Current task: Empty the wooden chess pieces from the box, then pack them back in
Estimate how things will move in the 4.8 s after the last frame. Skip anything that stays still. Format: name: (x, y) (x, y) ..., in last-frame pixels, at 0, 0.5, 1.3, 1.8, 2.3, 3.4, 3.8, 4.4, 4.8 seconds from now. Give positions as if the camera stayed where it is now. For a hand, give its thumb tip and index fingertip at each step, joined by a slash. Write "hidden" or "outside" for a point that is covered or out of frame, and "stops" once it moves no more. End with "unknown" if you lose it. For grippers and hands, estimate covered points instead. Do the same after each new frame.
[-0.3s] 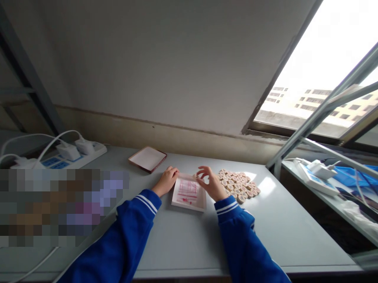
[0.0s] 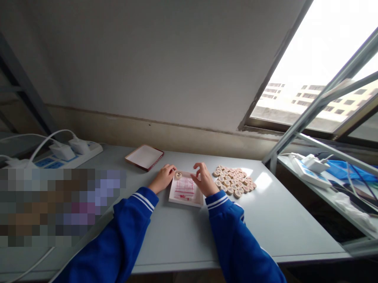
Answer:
round wooden chess piece: hidden (215, 182) (198, 180) (186, 178) stops
round wooden chess piece: hidden hidden (222, 188) (198, 178) (192, 179) stops
left hand: (174, 170)/(177, 173) (180, 176)/(179, 174) (186, 175)/(181, 171) (186, 177)/(183, 173) (182, 173)/(181, 173) (178, 173)/(179, 175) (178, 173)/(178, 173) (180, 171)/(179, 173) (182, 186)/(182, 174)
right hand: (193, 176)/(193, 170) (214, 184)/(215, 182) (222, 188)/(221, 183) (197, 181)/(197, 179) (211, 173)/(211, 174) (198, 182)/(197, 180) (208, 176)/(207, 175) (185, 184)/(185, 180) (217, 178)/(216, 171)

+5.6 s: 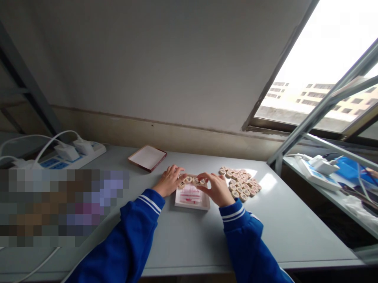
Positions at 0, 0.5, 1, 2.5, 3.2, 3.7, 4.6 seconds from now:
round wooden chess piece: (195, 183) hidden hidden (189, 179) stops
round wooden chess piece: hidden (231, 190) (212, 193) (195, 180) stops
round wooden chess piece: hidden hidden hidden (231, 191) (203, 179) stops
round wooden chess piece: hidden hidden hidden hidden hidden (232, 184) (182, 185)
left hand: (185, 174)/(185, 172) (190, 184)/(186, 174) (187, 180)/(186, 173) (179, 179)/(177, 184) (187, 176)/(175, 184) (187, 180)/(176, 182) (184, 185)/(176, 185)
right hand: (198, 185)/(198, 179) (229, 190)/(230, 186) (211, 194)/(210, 190) (232, 190)/(232, 188) (200, 181)/(201, 179) (232, 182)/(233, 182) (224, 185)/(222, 180)

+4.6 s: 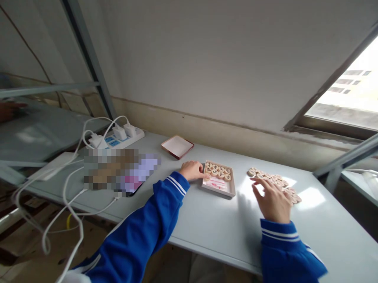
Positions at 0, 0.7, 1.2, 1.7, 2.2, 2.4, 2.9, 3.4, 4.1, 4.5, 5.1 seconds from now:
round wooden chess piece: hidden (271, 205) (213, 175) stops
round wooden chess piece: hidden hidden hidden hidden (256, 193) (227, 181) (220, 180) stops
round wooden chess piece: hidden hidden hidden hidden hidden hidden hidden (283, 202) (229, 183) stops
left hand: (210, 177)/(201, 175) (213, 178)/(203, 173) (214, 174)/(203, 174) (215, 172)/(203, 173) (217, 176)/(202, 171) (216, 176)/(202, 171) (216, 175)/(203, 171) (217, 174)/(203, 172) (216, 175)/(203, 171) (216, 174)/(203, 172) (212, 168)/(203, 174)
right hand: (254, 185)/(251, 180) (272, 206)/(271, 202) (215, 177)/(213, 173) (225, 178)/(226, 181) (254, 193)/(256, 191) (226, 185)/(227, 180) (250, 184)/(248, 184) (282, 205)/(283, 198) (228, 184)/(226, 179) (228, 184)/(226, 179) (269, 187)/(266, 182)

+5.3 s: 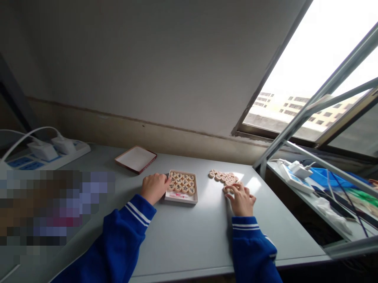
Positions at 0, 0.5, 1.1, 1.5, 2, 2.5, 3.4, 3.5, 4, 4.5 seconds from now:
round wooden chess piece: (226, 190) (208, 185) (170, 190) hidden hidden hidden hidden hidden hidden hidden
round wooden chess piece: hidden (211, 174) (211, 177) (211, 178) (195, 183) (179, 194) stops
left hand: (170, 176)/(164, 184) (172, 177)/(165, 184) (177, 186)/(166, 188) (178, 189)/(167, 188) (176, 187)/(166, 187) (180, 188)/(167, 184) (180, 190)/(169, 181) (180, 188)/(169, 181) (182, 187)/(169, 182) (179, 185)/(168, 182)
right hand: (230, 192)/(227, 189) (207, 187)/(208, 183) (199, 177)/(197, 173) (211, 178)/(210, 175) (194, 184)/(195, 178) (202, 180)/(199, 177) (186, 195)/(185, 191) (188, 194)/(187, 189) (200, 182)/(198, 184) (215, 183)/(216, 182)

